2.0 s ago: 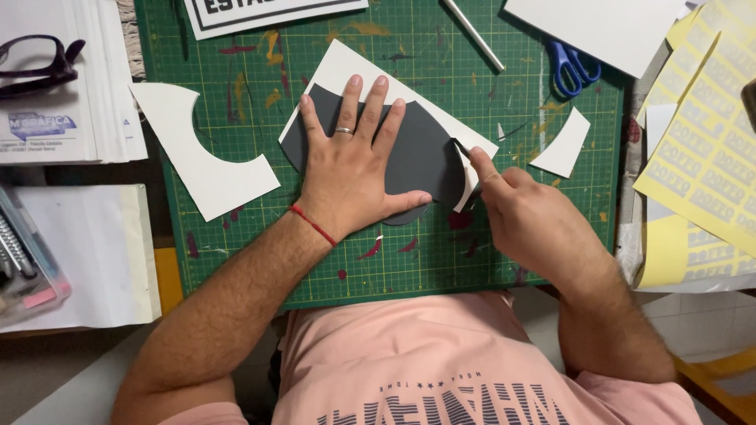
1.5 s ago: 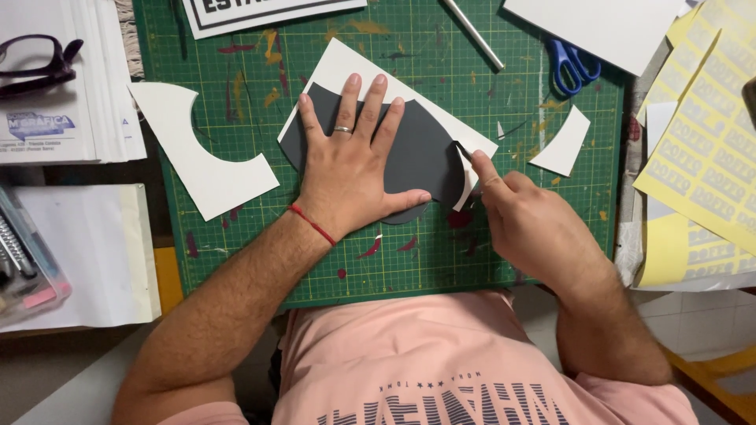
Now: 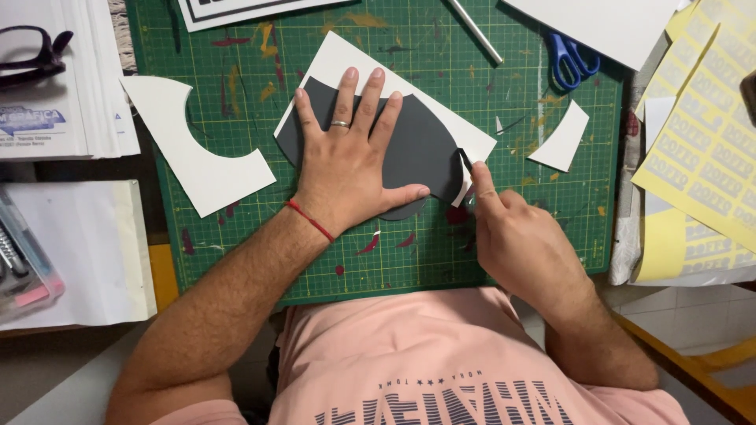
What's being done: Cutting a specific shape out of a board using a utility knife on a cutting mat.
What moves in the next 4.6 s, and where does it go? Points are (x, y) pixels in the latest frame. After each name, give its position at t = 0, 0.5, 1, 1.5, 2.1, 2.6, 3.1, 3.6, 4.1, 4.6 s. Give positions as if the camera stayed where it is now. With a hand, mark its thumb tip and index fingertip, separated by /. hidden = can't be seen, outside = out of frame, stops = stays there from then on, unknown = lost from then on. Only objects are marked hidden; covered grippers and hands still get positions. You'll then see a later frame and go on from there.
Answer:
white board with dark gray shape: (383, 133) (382, 133) (383, 143) (393, 174) stops
yellow utility knife: (478, 184) (479, 190) (493, 182) (504, 165) (505, 167) (504, 169) (504, 173) (505, 175) (507, 178) (508, 182)
left hand: (428, 193)/(397, 94) (428, 193)/(397, 94) (437, 197)/(394, 99) (460, 204)/(455, 114) (460, 197)/(454, 114) stops
right hand: (482, 215)/(481, 163) (480, 224)/(479, 171) (498, 210)/(487, 163) (517, 188)/(491, 151) (518, 194)/(491, 155) (515, 197)/(492, 158) (520, 198)/(494, 160) (521, 200)/(495, 160) (520, 205)/(499, 163) (520, 208)/(502, 166)

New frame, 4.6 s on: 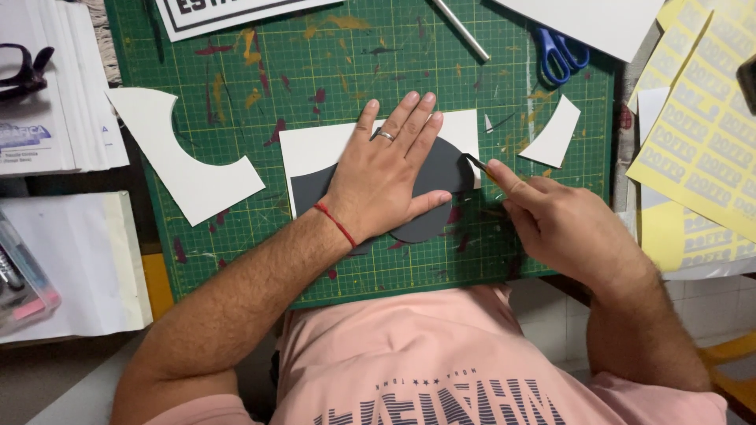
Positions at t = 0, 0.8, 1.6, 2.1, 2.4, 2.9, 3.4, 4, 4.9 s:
white board with dark gray shape: (382, 177) (381, 176) (380, 176) (381, 176) (382, 176) (392, 211) stops
yellow utility knife: (499, 181) (498, 187) (497, 193) (495, 197) (495, 200) (506, 193) (508, 193) (506, 198) (504, 203)
left hand: (451, 197)/(440, 115) (451, 196)/(440, 114) (451, 196)/(440, 114) (452, 197)/(440, 114) (452, 195)/(439, 112) (457, 211)/(450, 138) (457, 207)/(461, 145) stops
right hand: (512, 207)/(492, 165) (507, 216)/(492, 170) (504, 223)/(493, 176) (500, 228)/(492, 182) (499, 232)/(492, 182) (516, 215)/(498, 177) (517, 218)/(499, 176) (518, 224)/(500, 181) (513, 232)/(498, 191)

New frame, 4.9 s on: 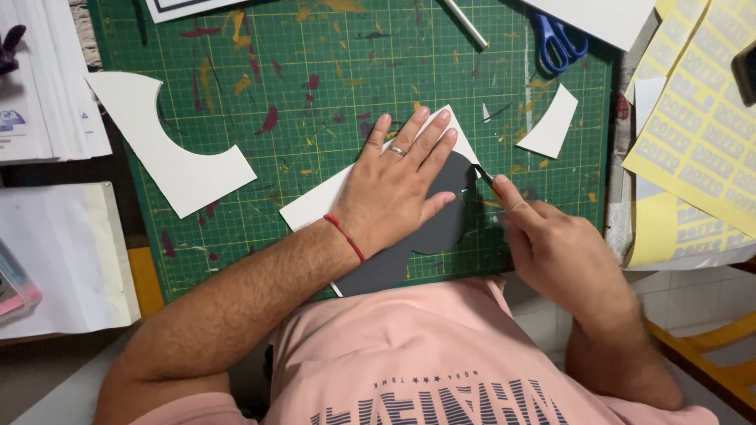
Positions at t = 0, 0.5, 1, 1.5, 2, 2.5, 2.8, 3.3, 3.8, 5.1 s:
white board with dark gray shape: (387, 202) (388, 201) (389, 200) (390, 202) (388, 197) (370, 196) stops
yellow utility knife: (501, 195) (500, 203) (499, 208) (500, 216) (534, 190) (459, 168) (425, 158) (412, 157) (409, 148) (434, 142)
left hand: (452, 197)/(454, 131) (453, 196)/(455, 130) (456, 195)/(456, 128) (456, 198)/(454, 131) (455, 260)/(428, 163) (377, 249)/(410, 223) (382, 243)/(375, 189) (383, 238)/(376, 192) (393, 239)/(357, 152) (392, 236)/(356, 155)
right hand: (509, 224)/(495, 182) (505, 234)/(497, 187) (501, 241)/(498, 192) (499, 251)/(503, 201) (533, 215)/(540, 168) (476, 186)/(450, 157) (445, 176)/(415, 150) (434, 171)/(404, 150) (437, 171)/(397, 142) (463, 160)/(422, 137)

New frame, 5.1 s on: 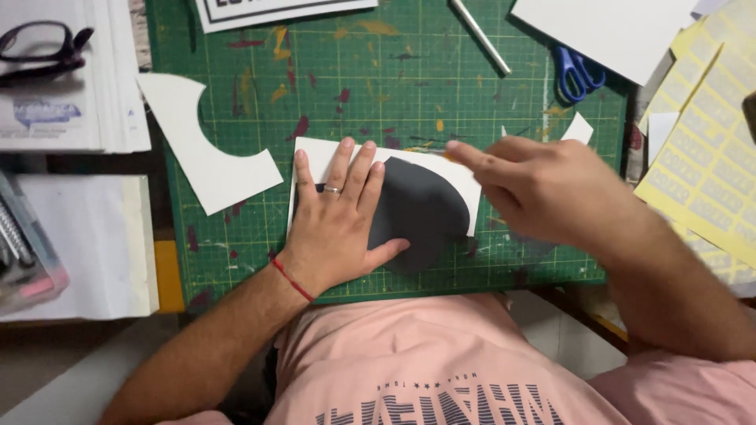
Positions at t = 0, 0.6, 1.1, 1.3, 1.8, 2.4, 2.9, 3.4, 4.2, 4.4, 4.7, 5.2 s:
yellow utility knife: (458, 155) (433, 161) (433, 161) (433, 164) (438, 165) (444, 168) (450, 170) (457, 173) (470, 180) (473, 182) (477, 185) (481, 190)
right hand: (485, 174)/(447, 149) (456, 175)/(424, 154) (456, 177)/(423, 155) (457, 179)/(422, 156) (461, 186)/(427, 156) (469, 190)/(431, 158) (471, 191)/(437, 159) (483, 193)/(444, 161) (495, 205)/(454, 165) (499, 210)/(458, 167) (500, 217)/(462, 171) (504, 218)/(464, 177)

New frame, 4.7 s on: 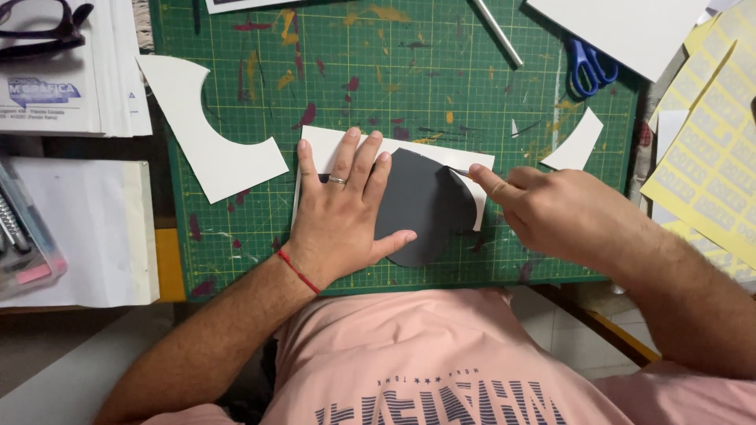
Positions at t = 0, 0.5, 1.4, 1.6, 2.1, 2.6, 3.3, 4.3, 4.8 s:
white board with dark gray shape: (392, 192) (393, 193) (393, 192) (391, 191) (391, 191) (392, 191) (392, 209) stops
yellow utility knife: (487, 179) (491, 185) (498, 199) (498, 202) (500, 211) (503, 217) (502, 175) (507, 185) (509, 194)
left hand: (415, 236)/(386, 155) (416, 235)/(387, 154) (417, 235)/(387, 153) (416, 235)/(386, 153) (417, 235)/(385, 153) (417, 234)/(385, 154) (467, 224)/(447, 121) (467, 216)/(461, 118) (470, 215)/(462, 118)
right hand: (509, 212)/(471, 164) (513, 213)/(474, 171) (517, 227)/(489, 182) (518, 231)/(491, 187) (516, 242)/(492, 197) (519, 247)/(498, 201) (524, 200)/(485, 164) (525, 213)/(495, 173) (524, 225)/(501, 180)

